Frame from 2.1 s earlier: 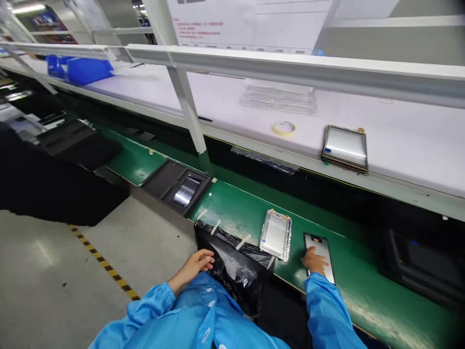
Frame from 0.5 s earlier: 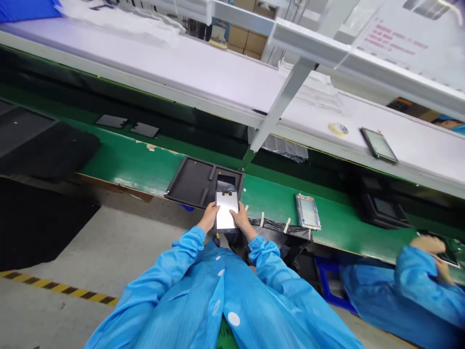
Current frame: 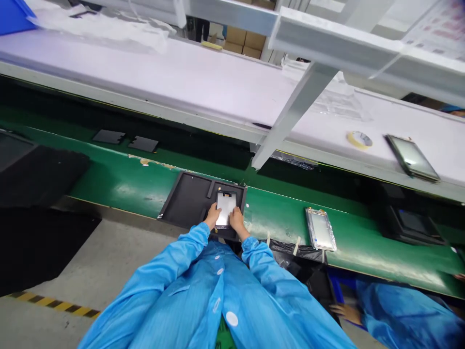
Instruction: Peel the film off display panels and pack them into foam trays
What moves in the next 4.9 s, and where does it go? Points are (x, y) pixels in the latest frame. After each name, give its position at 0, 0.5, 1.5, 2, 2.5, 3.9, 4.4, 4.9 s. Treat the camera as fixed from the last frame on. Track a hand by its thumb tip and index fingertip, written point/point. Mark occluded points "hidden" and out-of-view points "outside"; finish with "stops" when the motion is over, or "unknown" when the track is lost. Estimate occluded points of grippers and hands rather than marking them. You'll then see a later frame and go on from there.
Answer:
silver-backed display panel: (108, 137) (108, 137) (118, 130) (129, 136) (125, 160) (186, 195) (186, 202) (186, 202)
silver-backed display panel: (144, 143) (144, 143) (149, 136) (159, 135) (141, 144) hidden hidden hidden
right hand: (231, 213)/(233, 207) (230, 216)/(232, 209) (163, 152)/(161, 146) (167, 144)/(166, 142) (158, 154)/(162, 155) (190, 212)/(195, 206) unknown

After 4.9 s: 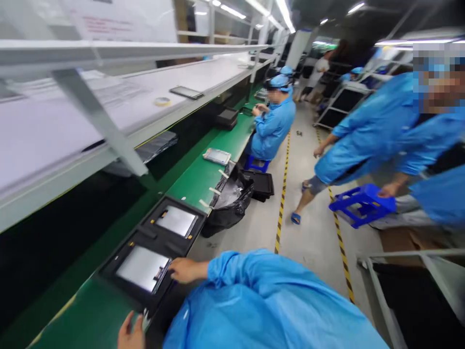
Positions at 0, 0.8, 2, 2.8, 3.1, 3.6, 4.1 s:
gold-framed touch glass: (217, 156) (217, 156) (217, 156) (217, 166) (220, 157) (232, 167) (236, 177)
clear protective film: (217, 156) (217, 156) (217, 156) (217, 164) (221, 155) (232, 164) (236, 174)
left hand: (141, 316)/(135, 309) outside/(142, 348) (224, 199)/(222, 204) (243, 179)/(240, 187) (241, 171)/(237, 178) (237, 164)/(237, 163) (237, 172)/(234, 172)
right hand: (169, 280)/(165, 279) (174, 305)/(174, 301) (230, 177)/(226, 176) (228, 169)/(222, 167) (232, 155)/(227, 156) (251, 173)/(243, 168) (250, 179)/(250, 180)

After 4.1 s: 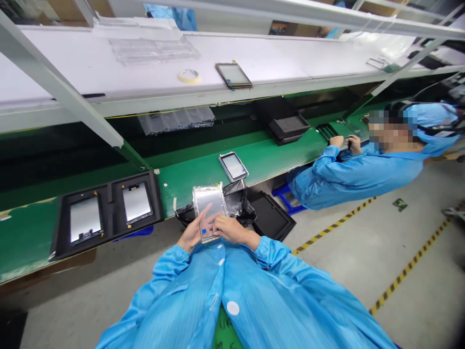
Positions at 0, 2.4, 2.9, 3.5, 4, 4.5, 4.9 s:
gold-framed touch glass: (210, 211) hidden hidden (169, 225) (182, 228) (194, 230) (214, 197)
clear protective film: (210, 208) (227, 251) (234, 228) (239, 212) (232, 207) (225, 203) hidden
right hand: (215, 232)/(216, 232) (218, 248)/(214, 242) unknown

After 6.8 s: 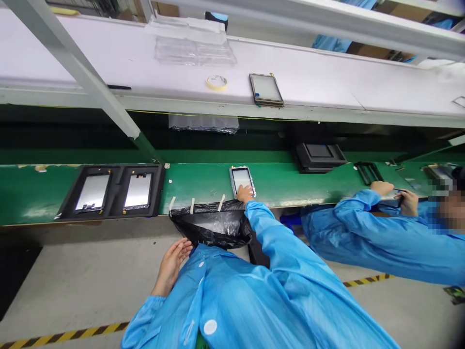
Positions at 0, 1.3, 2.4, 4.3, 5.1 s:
gold-framed touch glass: (243, 181) (256, 175) (220, 232) hidden (152, 227)
clear protective film: (243, 181) (256, 175) (220, 230) (205, 259) (224, 228)
left hand: (185, 243)/(186, 241) (200, 228)/(201, 226) (215, 238)/(223, 231) unknown
right hand: (238, 196)/(242, 187) (259, 184)/(261, 180) (205, 260)/(207, 256) (200, 274)/(204, 257) (228, 234)/(224, 236)

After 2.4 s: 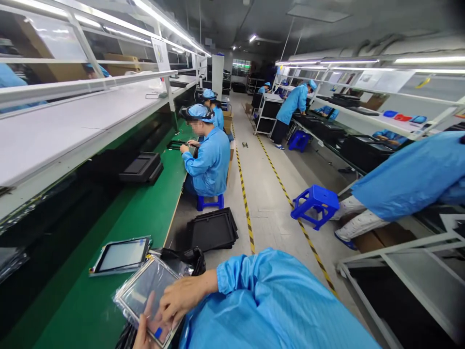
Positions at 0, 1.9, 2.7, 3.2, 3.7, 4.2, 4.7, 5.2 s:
gold-framed touch glass: (151, 299) hidden outside outside outside (110, 339) outside outside
clear protective film: (149, 299) (174, 327) (162, 285) hidden hidden hidden hidden hidden
right hand: (170, 328)/(169, 323) (183, 335)/(167, 329) (173, 279)/(175, 285) unknown

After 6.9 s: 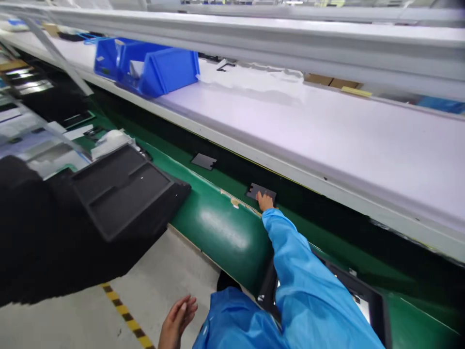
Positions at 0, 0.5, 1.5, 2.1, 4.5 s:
silver-backed display panel: (262, 194) (260, 202) (355, 341) (347, 324) (353, 336)
silver-backed display panel: (203, 161) (203, 161) (203, 161) (203, 161) (283, 275)
left hand: (186, 300)/(189, 297) (210, 243)/(212, 239) (282, 306)/(279, 300) (262, 282)/(259, 279) unknown
right hand: (260, 200)/(259, 193) (267, 207)/(262, 204) outside/(381, 341) (327, 322)/(354, 321) (299, 304)/(302, 295)

